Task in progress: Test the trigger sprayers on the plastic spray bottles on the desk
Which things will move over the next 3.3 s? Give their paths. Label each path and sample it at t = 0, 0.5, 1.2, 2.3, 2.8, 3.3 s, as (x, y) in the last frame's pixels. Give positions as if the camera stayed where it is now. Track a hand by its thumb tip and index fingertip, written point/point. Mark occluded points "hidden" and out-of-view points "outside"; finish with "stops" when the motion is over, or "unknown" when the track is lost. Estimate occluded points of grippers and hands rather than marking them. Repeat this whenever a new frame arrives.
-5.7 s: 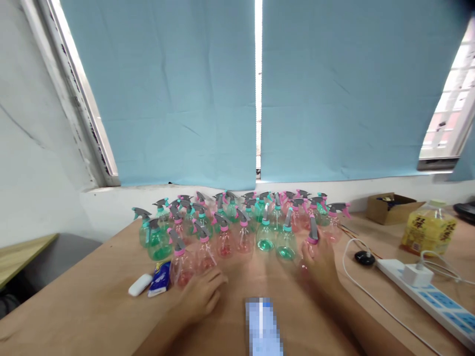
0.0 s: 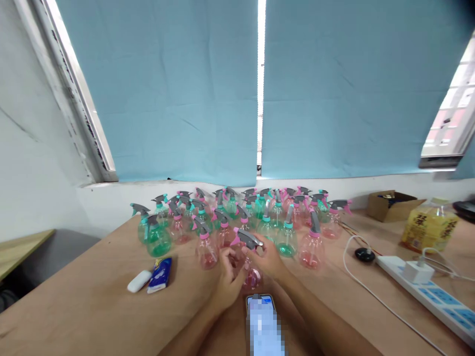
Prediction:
left hand: (245, 264)/(237, 258) (239, 258)/(233, 269) (247, 270)/(242, 280) (248, 271)/(244, 282) stops
right hand: (244, 249)/(243, 238) (249, 250)/(241, 241) (253, 248)/(251, 248) stops

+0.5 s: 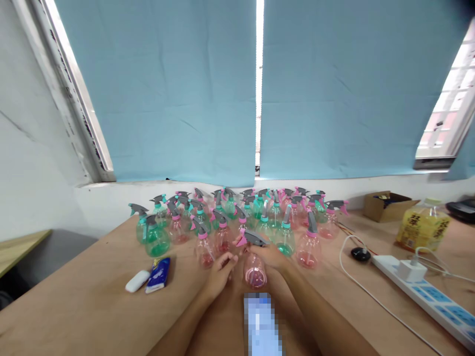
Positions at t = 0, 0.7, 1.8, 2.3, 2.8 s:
left hand: (237, 257)/(232, 268) (245, 268)/(241, 279) (247, 269)/(243, 280) stops
right hand: (247, 248)/(239, 240) (252, 247)/(249, 247) stops

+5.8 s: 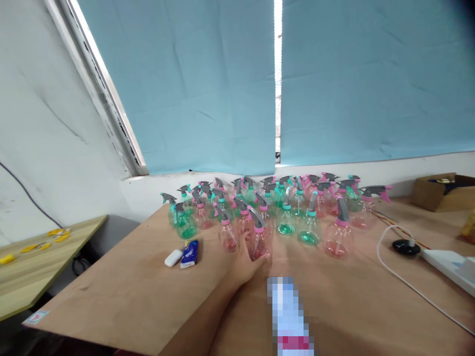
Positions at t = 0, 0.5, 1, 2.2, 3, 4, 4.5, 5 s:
pink spray bottle with grey trigger head: (258, 240) (257, 241) (221, 253) (204, 240) stops
pink spray bottle with grey trigger head: (228, 232) (228, 232) (228, 232) (228, 232) (231, 231) (256, 247) stops
left hand: (266, 256)/(251, 233) (263, 257)/(248, 235) (227, 267)/(213, 247) (265, 261)/(266, 266) (241, 234)/(225, 220) (256, 249)/(245, 235) stops

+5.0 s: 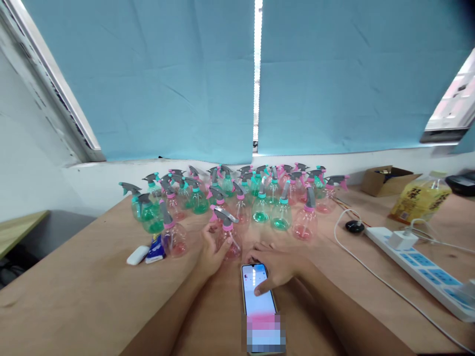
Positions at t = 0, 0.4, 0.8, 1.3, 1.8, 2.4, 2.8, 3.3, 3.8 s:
pink spray bottle with grey trigger head: (229, 238) (229, 238) (241, 237) (250, 236) stops
left hand: (227, 239)/(216, 226) (227, 240)/(218, 227) (236, 244)/(232, 229) (239, 244)/(240, 237) (227, 237)/(227, 244) (228, 242)/(230, 247) stops
right hand: (259, 298)/(248, 269) (258, 289)/(248, 268) (246, 237)/(246, 216) (241, 218)/(232, 213) (249, 222)/(241, 219) (249, 223)/(241, 218) (248, 222)/(240, 216) (248, 222)/(239, 215) (246, 219)/(244, 218)

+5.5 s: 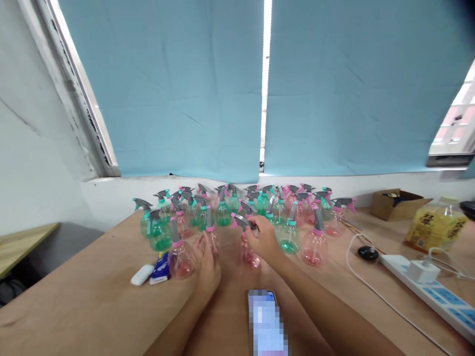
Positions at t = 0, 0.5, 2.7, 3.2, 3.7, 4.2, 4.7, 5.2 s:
pink spray bottle with grey trigger head: (250, 245) (258, 256) (258, 257) (258, 257) (259, 259) stops
right hand: (249, 229)/(246, 226) (251, 238)/(249, 228) (251, 240)/(245, 232) (251, 240)/(245, 231) (253, 242)/(248, 240) (252, 247)/(246, 245) stops

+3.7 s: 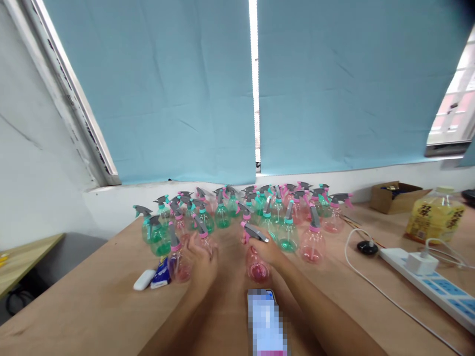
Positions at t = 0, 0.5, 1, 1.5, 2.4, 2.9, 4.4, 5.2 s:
pink spray bottle with grey trigger head: (257, 259) (256, 261) (256, 263) (256, 263) (255, 264) (251, 253) (226, 238) (226, 238)
pink spray bottle with grey trigger head: (246, 222) (246, 222) (246, 222) (246, 222) (246, 222) (246, 222) (246, 222) (244, 234)
right hand: (251, 243)/(246, 241) (249, 248)/(243, 246) (252, 249)/(246, 247) (252, 249)/(245, 246) (250, 247)/(246, 245) (254, 242)/(249, 235) (255, 236)/(250, 224) (249, 215)/(248, 210)

